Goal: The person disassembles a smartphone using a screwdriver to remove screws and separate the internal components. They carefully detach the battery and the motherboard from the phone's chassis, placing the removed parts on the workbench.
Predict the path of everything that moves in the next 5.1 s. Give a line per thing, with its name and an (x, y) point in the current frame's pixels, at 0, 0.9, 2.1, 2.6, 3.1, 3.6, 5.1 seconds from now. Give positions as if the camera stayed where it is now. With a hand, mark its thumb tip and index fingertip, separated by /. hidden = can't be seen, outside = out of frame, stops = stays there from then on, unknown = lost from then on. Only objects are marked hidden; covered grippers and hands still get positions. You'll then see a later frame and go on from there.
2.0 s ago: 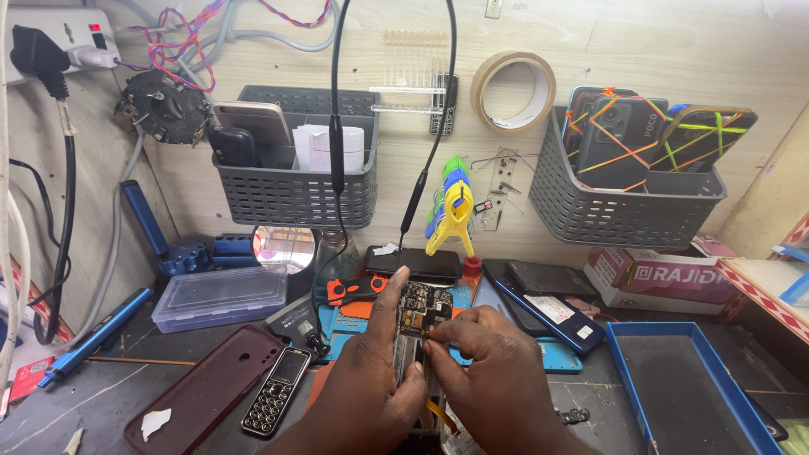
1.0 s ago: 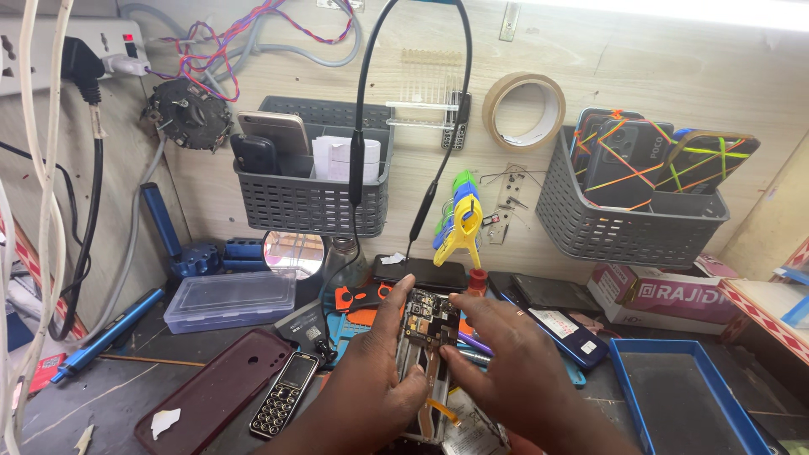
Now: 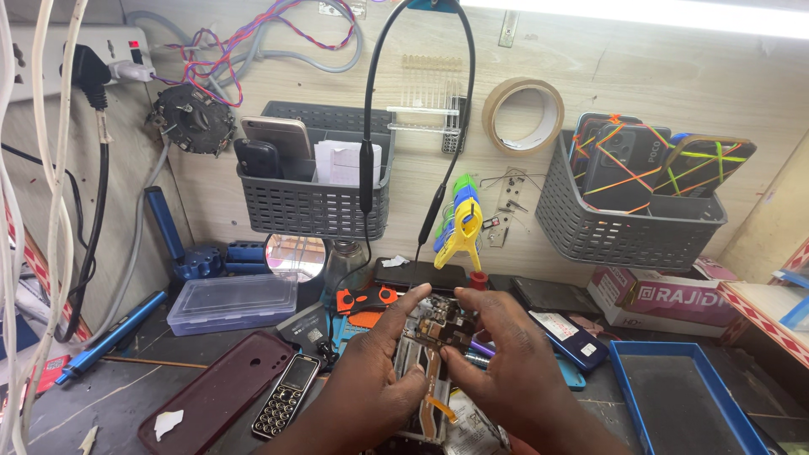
smartphone chassis: (423, 377) (379, 392) (369, 334) stops
phone motherboard: (440, 322) (473, 319) (407, 336) (424, 342) (423, 343) (412, 434) (427, 431)
white and yellow phone battery: (474, 426) (474, 426) (426, 402) (406, 380) (400, 372) (426, 367) (426, 367)
left hand: (417, 375)/(424, 288) (379, 371)/(381, 309) (390, 336)/(398, 305) (401, 352)/(411, 310) (402, 355)/(407, 316) (395, 442)/(392, 414) (399, 372)/(398, 369)
right hand: (447, 356)/(459, 287) (470, 319)/(467, 304) outside/(435, 353) (402, 434)/(417, 348) (403, 416)/(414, 337) (454, 383)/(458, 302) (465, 337)/(466, 326)

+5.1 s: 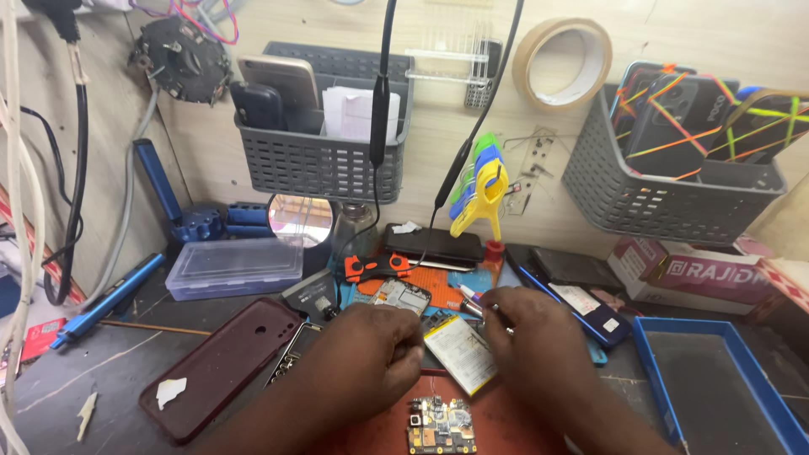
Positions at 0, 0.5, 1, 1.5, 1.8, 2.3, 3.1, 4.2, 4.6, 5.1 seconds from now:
phone motherboard: (440, 425) (440, 425) (442, 430) (433, 367) (447, 327) (446, 330) (447, 331) (446, 394) (432, 409) (422, 401)
left hand: (417, 355)/(414, 351) (414, 421)/(418, 412) outside/(425, 405) (420, 399)/(420, 332) (436, 351)/(432, 301) (434, 361)/(441, 316) (438, 359)/(442, 320) (417, 381)/(433, 347) (422, 410)/(425, 380) (415, 404)/(414, 379)
right hand: (487, 316)/(487, 305) (482, 329)/(481, 310) (459, 338)/(463, 324) (453, 356)/(458, 320) (457, 337)/(468, 322) (455, 355)/(459, 334) (454, 351)/(457, 337) (464, 347)/(470, 330) (515, 285)/(521, 279) (514, 223)/(520, 218)

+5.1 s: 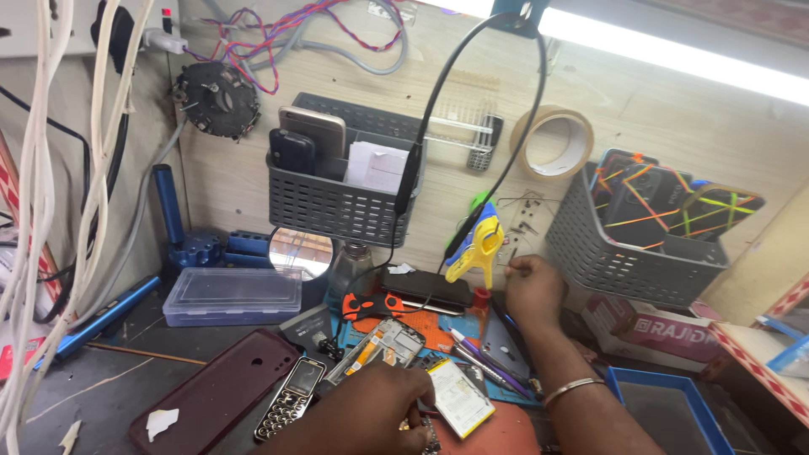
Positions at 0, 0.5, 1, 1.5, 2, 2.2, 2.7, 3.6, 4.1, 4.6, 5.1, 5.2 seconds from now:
phone motherboard: (429, 436) (430, 435) (432, 449) (438, 440) (450, 438) (454, 422) (461, 417) (465, 425) (464, 427) (454, 424) (436, 441) (436, 441)
left hand: (423, 438)/(421, 413) (429, 439)/(422, 413) (427, 425)/(424, 404) (423, 416)/(435, 392) (422, 440)/(442, 417) (430, 425)/(442, 403) (438, 426)/(445, 398) (439, 428)/(452, 403) (441, 432)/(451, 408) (434, 429)/(446, 405) (431, 407)/(420, 383) (431, 404)/(425, 383)
right hand: (508, 268)/(514, 265) (502, 290)/(501, 288) (495, 295)/(495, 291) (509, 285)/(514, 274) (518, 276)/(520, 268) (520, 273)/(521, 267) (508, 257)/(519, 256) (509, 255)/(521, 255) (507, 260)/(522, 261) (516, 267)/(522, 264) (459, 398)/(460, 383) (457, 394)/(462, 379)

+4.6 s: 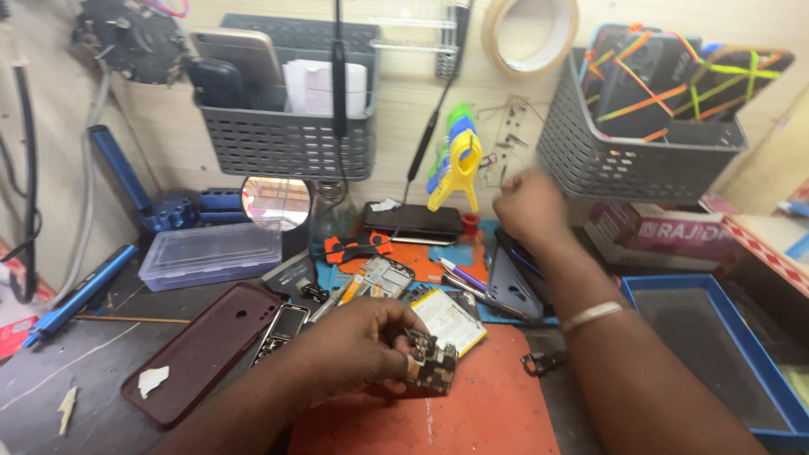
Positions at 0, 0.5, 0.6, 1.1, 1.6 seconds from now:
phone motherboard: (431, 361) (413, 380) stops
left hand: (415, 368)/(427, 343) (409, 347)/(396, 325) (406, 345)/(401, 325) (417, 336)/(417, 320) (419, 332)/(418, 326)
right hand: (502, 193)/(509, 189) (438, 335)/(438, 320) (435, 331)/(440, 316) (434, 331)/(428, 314) (434, 330)/(431, 321)

